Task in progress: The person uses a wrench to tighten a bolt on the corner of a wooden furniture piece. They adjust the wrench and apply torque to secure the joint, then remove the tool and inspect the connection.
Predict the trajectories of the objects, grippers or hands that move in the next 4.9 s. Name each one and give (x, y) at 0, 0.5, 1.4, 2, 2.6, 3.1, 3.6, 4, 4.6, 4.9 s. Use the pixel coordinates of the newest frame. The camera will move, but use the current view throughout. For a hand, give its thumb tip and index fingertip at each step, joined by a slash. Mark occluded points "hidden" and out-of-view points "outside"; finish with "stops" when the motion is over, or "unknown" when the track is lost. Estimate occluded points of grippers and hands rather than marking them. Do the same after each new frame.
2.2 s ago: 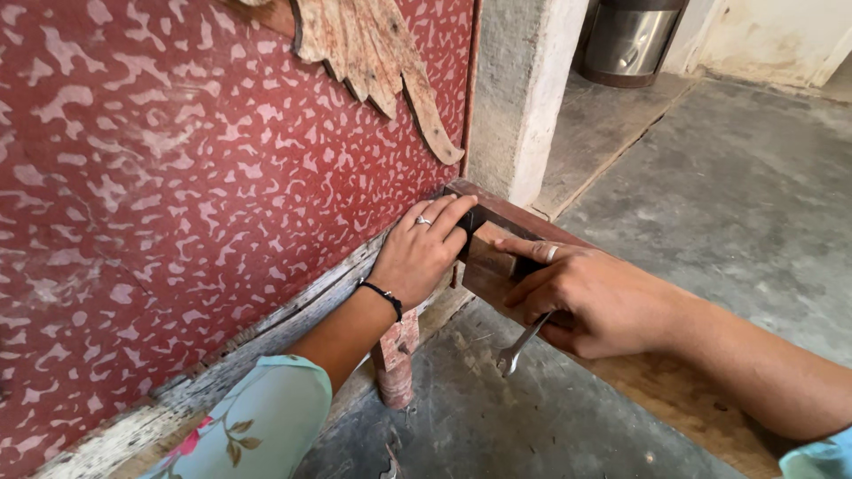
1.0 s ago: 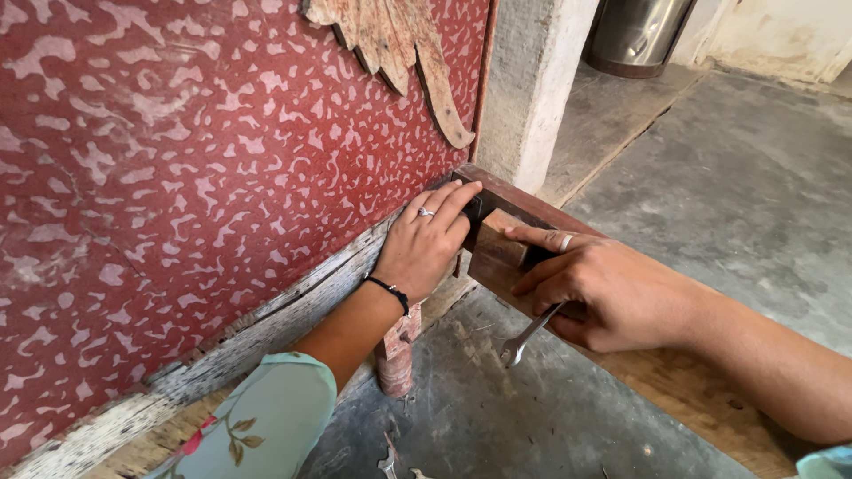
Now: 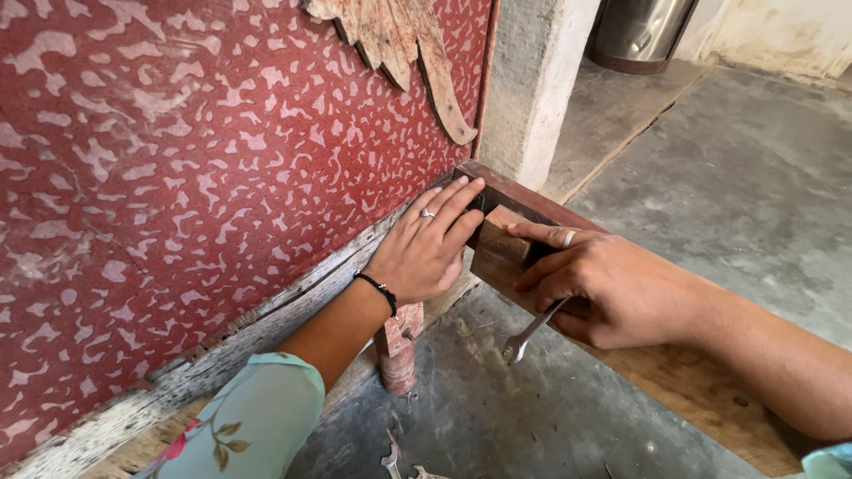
left hand: (453, 253)/(471, 220) (450, 236)/(480, 209) (454, 233)/(456, 227) (459, 233)/(468, 222) (458, 232)/(462, 223) (462, 228)/(466, 219) (462, 226)/(471, 212) (462, 228)/(475, 207) (453, 220)/(489, 179) (449, 227)/(488, 180)

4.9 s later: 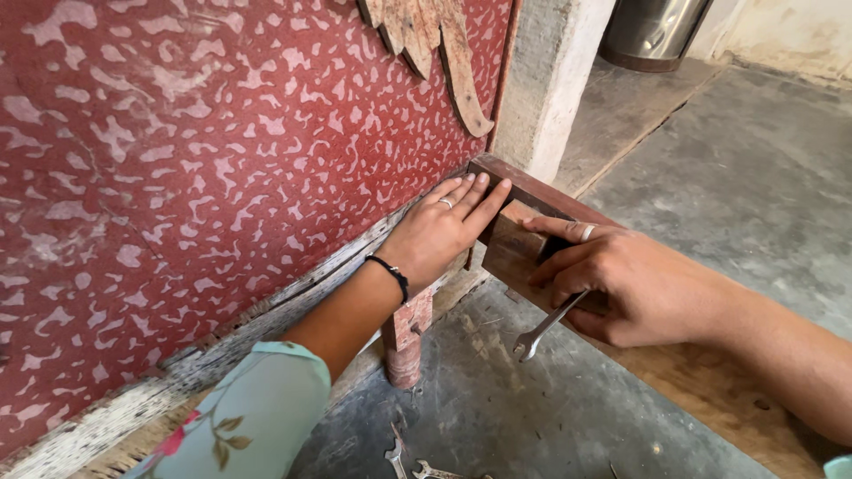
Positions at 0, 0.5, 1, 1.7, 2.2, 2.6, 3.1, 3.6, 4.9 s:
silver open-ended wrench: (551, 318) (552, 316) (549, 315) (549, 319) (545, 319) (517, 281) (468, 271) (447, 286) (466, 270)
left hand: (458, 223)/(501, 176) (458, 217)/(518, 190) (466, 215)/(519, 183) (460, 218)/(510, 176) (463, 228)/(503, 178) (451, 277)/(468, 233) (423, 286)/(418, 265) (404, 282)/(403, 266) (433, 283)/(447, 241)
right hand: (576, 318)/(555, 309) (578, 317)/(551, 305) (574, 317)/(550, 307) (576, 319)/(554, 311) (571, 319)/(547, 308) (550, 284)/(522, 264) (496, 278)/(493, 246) (514, 245)/(472, 234) (502, 249)/(493, 257)

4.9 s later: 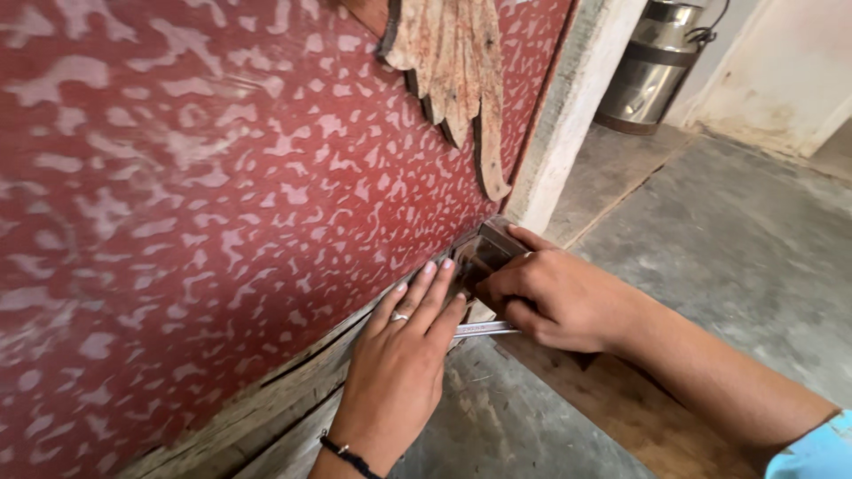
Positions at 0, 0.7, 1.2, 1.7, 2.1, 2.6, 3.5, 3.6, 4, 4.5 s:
silver open-ended wrench: (477, 329) (474, 310) (470, 283) (441, 263) (439, 262) (442, 262) (446, 273) stops
left hand: (439, 340)/(457, 295) (439, 325)/(463, 275) (423, 320)/(446, 265) (421, 302)/(430, 252) (417, 304)/(426, 256) (421, 302)/(430, 256) (447, 305)/(455, 277) (449, 303)/(460, 276) (454, 308)/(467, 279) (451, 309)/(464, 285)
right hand: (516, 309)/(506, 316) (497, 276)/(516, 297) (519, 273)/(520, 276) (519, 321)/(502, 300) (513, 321)/(504, 293) (507, 333)/(483, 289) (489, 338)/(493, 309) (490, 338)/(493, 308) (490, 338)/(492, 310) (484, 331)/(473, 299)

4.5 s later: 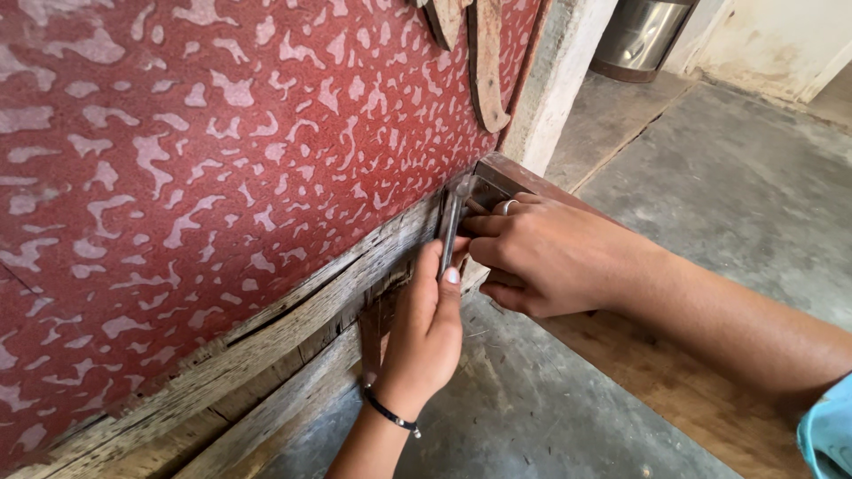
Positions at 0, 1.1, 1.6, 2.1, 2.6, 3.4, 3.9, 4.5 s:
silver open-ended wrench: (450, 232) (435, 232) (417, 217) (419, 217) stops
left hand: (450, 270)/(464, 244) (435, 268)/(451, 238) (419, 257)/(441, 218) stops
right hand: (489, 291)/(475, 258) (498, 291)/(515, 271) (494, 294)/(496, 257) (479, 309)/(485, 254) (474, 301)/(474, 242) (486, 300)/(467, 234) (496, 295)/(466, 226) (496, 298)/(461, 238)

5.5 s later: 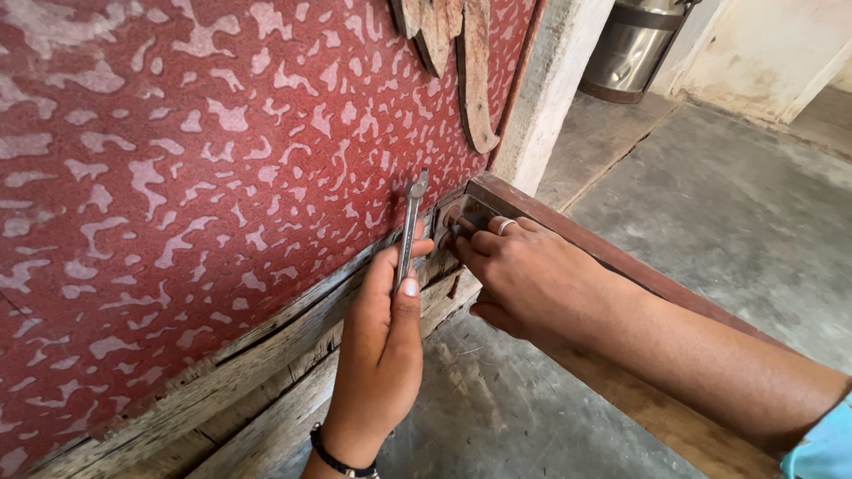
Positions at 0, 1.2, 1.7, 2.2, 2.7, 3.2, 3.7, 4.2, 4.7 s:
right hand: (479, 317)/(454, 240) (486, 322)/(444, 242) (481, 317)/(454, 249) (483, 310)/(462, 246) (484, 309)/(464, 246) (487, 315)/(451, 257) (489, 310)/(449, 247) (487, 308)/(455, 246) (484, 303)/(457, 244)

